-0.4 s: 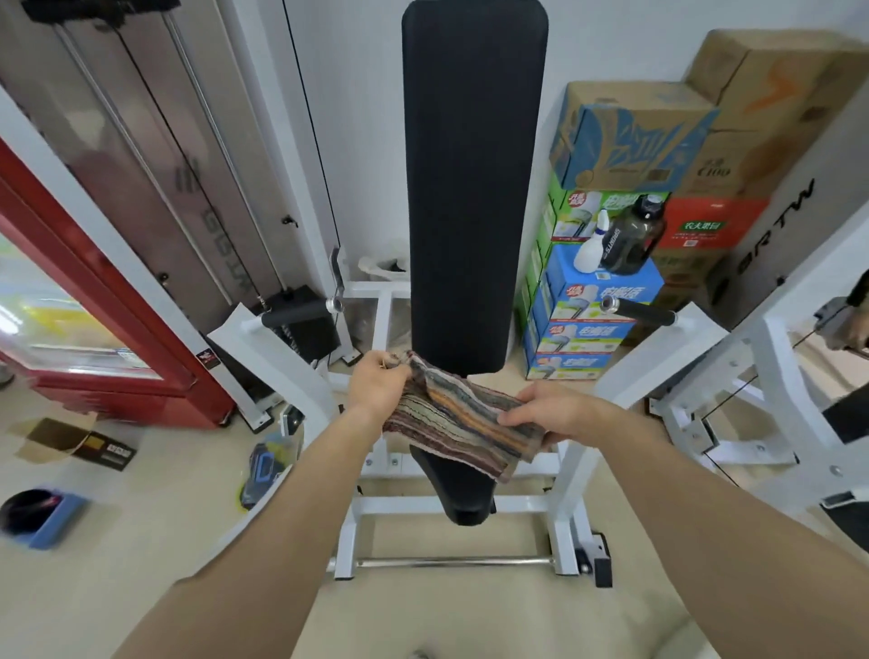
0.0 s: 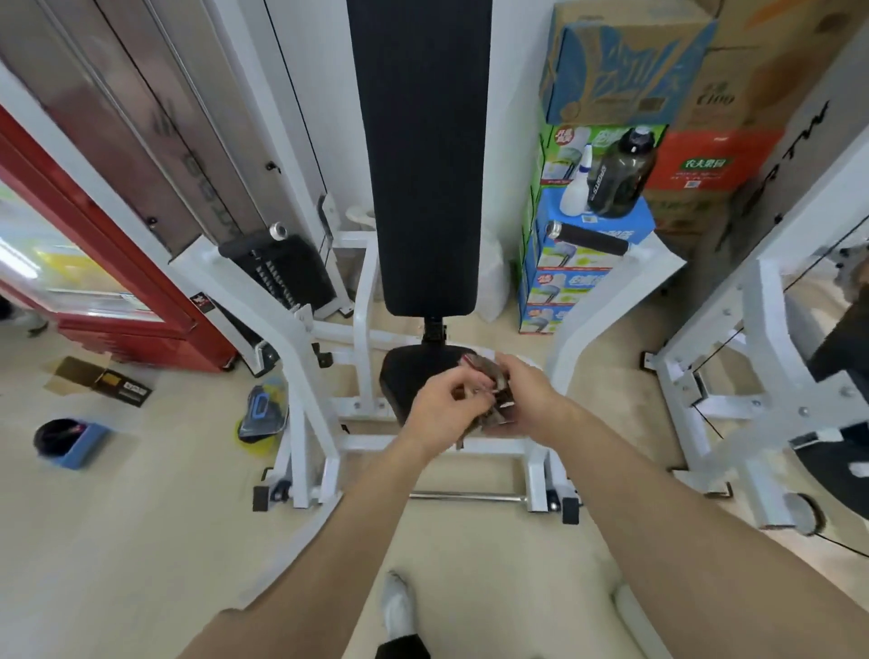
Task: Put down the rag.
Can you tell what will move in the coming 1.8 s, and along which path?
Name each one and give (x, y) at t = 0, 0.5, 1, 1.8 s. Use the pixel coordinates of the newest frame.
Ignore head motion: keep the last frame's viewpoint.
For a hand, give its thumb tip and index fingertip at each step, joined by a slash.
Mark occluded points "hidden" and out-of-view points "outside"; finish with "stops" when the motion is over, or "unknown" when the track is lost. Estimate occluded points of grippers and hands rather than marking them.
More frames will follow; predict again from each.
striped rag: (489, 390) (563, 491) (577, 569) (735, 633)
left hand: (491, 397)/(494, 387) (549, 492)/(547, 484) (567, 547)/(577, 553) (740, 617)/(717, 604)
right hand: (492, 362)/(477, 385) (576, 486)/(562, 462) (587, 572)/(586, 582) (746, 638)/(748, 631)

